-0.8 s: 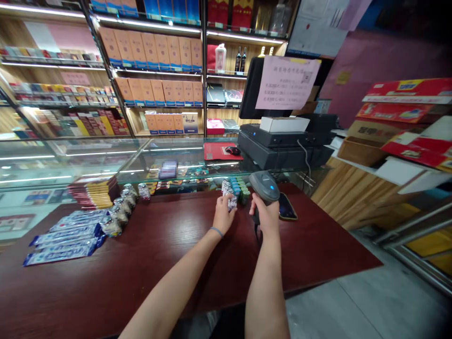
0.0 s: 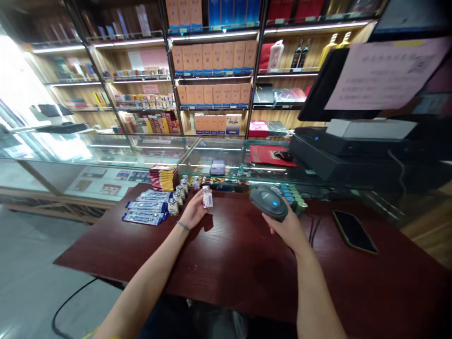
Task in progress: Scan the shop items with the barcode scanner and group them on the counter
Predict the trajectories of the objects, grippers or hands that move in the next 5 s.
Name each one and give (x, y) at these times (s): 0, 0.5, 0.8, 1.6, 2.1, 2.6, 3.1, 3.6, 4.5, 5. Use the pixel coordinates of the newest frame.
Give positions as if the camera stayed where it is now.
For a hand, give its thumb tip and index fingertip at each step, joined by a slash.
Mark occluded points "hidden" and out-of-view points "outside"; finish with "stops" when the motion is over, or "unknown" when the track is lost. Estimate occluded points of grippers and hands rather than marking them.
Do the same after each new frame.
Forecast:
gray barcode scanner: (269, 202) (229, 225) (231, 223) (240, 215) (245, 214) (245, 214) (256, 206) (318, 198) (302, 198) (236, 216)
small pink-white candy bottle: (208, 197) (197, 200) (198, 199) (194, 193) (195, 187) stops
small pink-white candy bottle: (279, 204) (279, 204) (279, 204) (279, 204) (279, 204) (279, 204) (279, 204) (279, 204) (240, 197) (195, 198)
left hand: (204, 195)/(207, 189) (196, 196)/(200, 191) (196, 195)/(200, 190) (199, 195)/(195, 189) (198, 190)/(192, 185) (200, 191)/(190, 182) (205, 195)/(196, 186) (275, 212)/(268, 194) (243, 201)/(234, 187) (191, 196)/(195, 190)
right hand: (263, 214)/(267, 203) (235, 236)/(232, 222) (237, 235)/(234, 222) (242, 228)/(241, 215) (246, 227)/(246, 212) (247, 226)/(246, 212) (254, 218)/(255, 206) (303, 202)/(306, 204) (290, 202)/(295, 203) (238, 229)/(238, 214)

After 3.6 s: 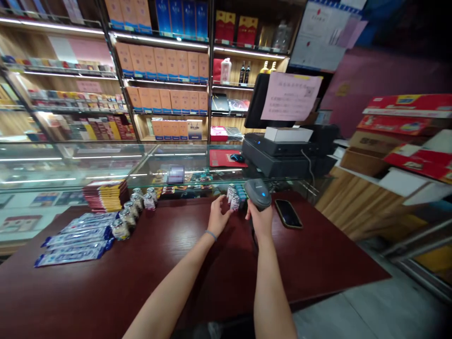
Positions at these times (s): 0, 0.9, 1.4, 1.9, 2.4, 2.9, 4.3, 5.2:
gray barcode scanner: (258, 194) (247, 196) (193, 224) (183, 237) (189, 229) (191, 228) (202, 214) (267, 194)
small pink-white candy bottle: (234, 202) (197, 203) (148, 213) (149, 214) (148, 210) (144, 211) (145, 208) (145, 208)
left hand: (231, 211)/(224, 196) (201, 207)/(191, 195) (143, 212)/(149, 204) (143, 211)/(149, 204) (152, 216)/(144, 205) (148, 219)/(143, 209) (152, 213)/(144, 201) (234, 202)/(234, 191)
right hand: (248, 199)/(251, 200) (238, 201)/(243, 201) (196, 237)/(195, 221) (190, 248)/(187, 236) (193, 242)/(192, 227) (193, 241)/(193, 226) (202, 228)/(204, 217) (256, 198)/(259, 204)

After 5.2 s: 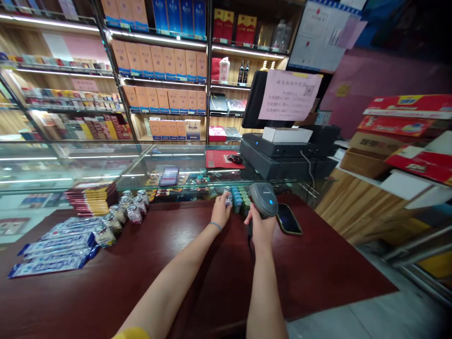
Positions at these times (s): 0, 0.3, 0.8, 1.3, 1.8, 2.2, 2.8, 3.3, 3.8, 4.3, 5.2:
gray barcode scanner: (263, 199) (256, 200) (197, 223) (175, 248) (182, 237) (183, 237) (186, 233) (189, 230) (201, 217) (249, 199) (240, 201)
small pink-white candy bottle: (228, 199) (209, 200) (139, 219) (135, 221) (130, 222) stops
small pink-white candy bottle: (226, 195) (226, 195) (226, 195) (226, 195) (226, 195) (226, 195) (226, 195) (226, 195) (226, 195) (226, 195) (186, 205)
left hand: (229, 206)/(230, 194) (213, 203)/(208, 191) (135, 218)/(140, 207) (132, 220)/(136, 209) (134, 223)/(127, 212) (136, 227)/(127, 219) (136, 225)/(124, 216) (139, 224)/(123, 211) (147, 222)/(139, 207) (218, 201)/(215, 189) (187, 207)/(176, 195)
right hand: (251, 203)/(254, 210) (244, 203)/(248, 206) (195, 236)/(199, 217) (183, 260)/(179, 247) (186, 250)/(185, 234) (186, 250)/(186, 234) (187, 248)/(188, 232) (189, 246)/(189, 230) (199, 231)/(200, 218) (238, 206)/(241, 211) (230, 208)/(235, 214)

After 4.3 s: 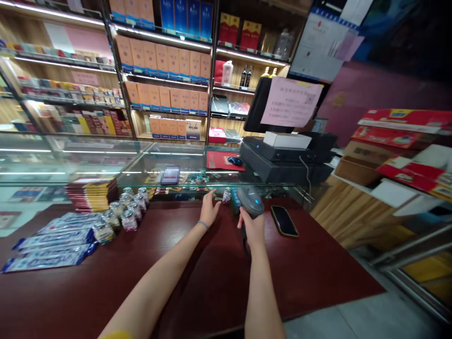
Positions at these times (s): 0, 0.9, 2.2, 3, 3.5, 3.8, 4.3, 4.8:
gray barcode scanner: (251, 201) (243, 202) (183, 237) (185, 236) (185, 236) (197, 220) (254, 201) (264, 202)
small pink-white candy bottle: (227, 196) (187, 204) (117, 218) (125, 230) (126, 223) (125, 226) (124, 232) (124, 232)
left hand: (219, 202)/(217, 190) (189, 206)/(178, 194) (120, 217)/(108, 206) (130, 233)/(122, 227) (128, 233)/(117, 219) (146, 232)/(140, 218) (227, 213)/(228, 199) (238, 213)/(241, 203)
right hand: (240, 207)/(243, 212) (232, 209)/(237, 215) (186, 250)/(186, 235) (187, 249)/(187, 230) (186, 249)/(186, 231) (196, 235)/(197, 220) (243, 208)/(247, 214) (252, 207)/(254, 218)

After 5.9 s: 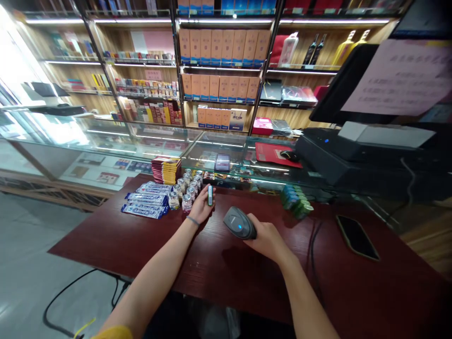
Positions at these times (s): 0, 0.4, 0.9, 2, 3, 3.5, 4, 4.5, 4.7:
gray barcode scanner: (239, 224) (242, 221) (249, 217) (259, 212) (337, 208) (350, 211) (308, 202) (239, 223) (238, 224)
blue-green gum pack: (210, 195) (211, 195) (212, 185) (211, 180) stops
blue-green gum pack: (292, 199) (292, 199) (292, 199) (292, 199) (292, 199) (293, 202) (246, 197) (210, 197) (210, 197)
left hand: (210, 192)/(210, 185) (212, 191)/(210, 185) (217, 187)/(211, 180) (216, 182)/(210, 176) (292, 211)/(292, 193) (291, 207)/(296, 199) (245, 194)/(240, 183) (209, 195)/(208, 187) (209, 194)/(209, 186)
right hand: (246, 236)/(244, 224) (248, 234)/(246, 222) (253, 230)/(252, 216) (259, 224)/(261, 214) (320, 210)/(323, 216) (330, 213)/(334, 219) (297, 209)/(303, 207) (245, 236)/(243, 219) (244, 237)/(242, 224)

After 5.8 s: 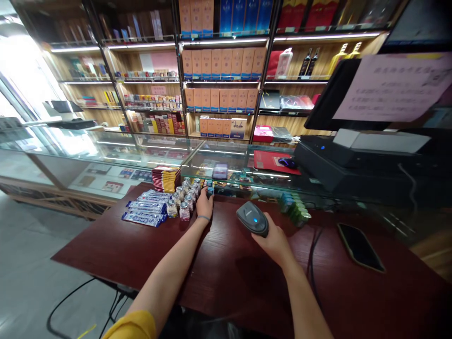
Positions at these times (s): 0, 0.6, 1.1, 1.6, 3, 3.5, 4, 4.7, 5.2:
gray barcode scanner: (252, 218) (256, 220) (257, 218) (288, 207) (346, 216) (357, 221) (345, 205) (250, 228) (242, 237)
blue-green gum pack: (289, 202) (289, 202) (289, 202) (289, 202) (289, 202) (289, 202) (286, 205) (215, 205) (212, 203)
left hand: (214, 196)/(209, 188) (213, 192)/(207, 185) (214, 192)/(206, 181) (219, 197)/(209, 184) (216, 192)/(206, 183) (284, 210)/(286, 194) (288, 210)/(288, 203) (213, 202)/(214, 196) (211, 201)/(211, 196)
right hand: (253, 232)/(255, 220) (255, 231)/(258, 222) (257, 229)/(259, 220) (281, 217)/(285, 208) (331, 223)/(336, 226) (346, 230)/(351, 223) (333, 215)/(340, 210) (253, 240)/(253, 226) (249, 249)/(248, 237)

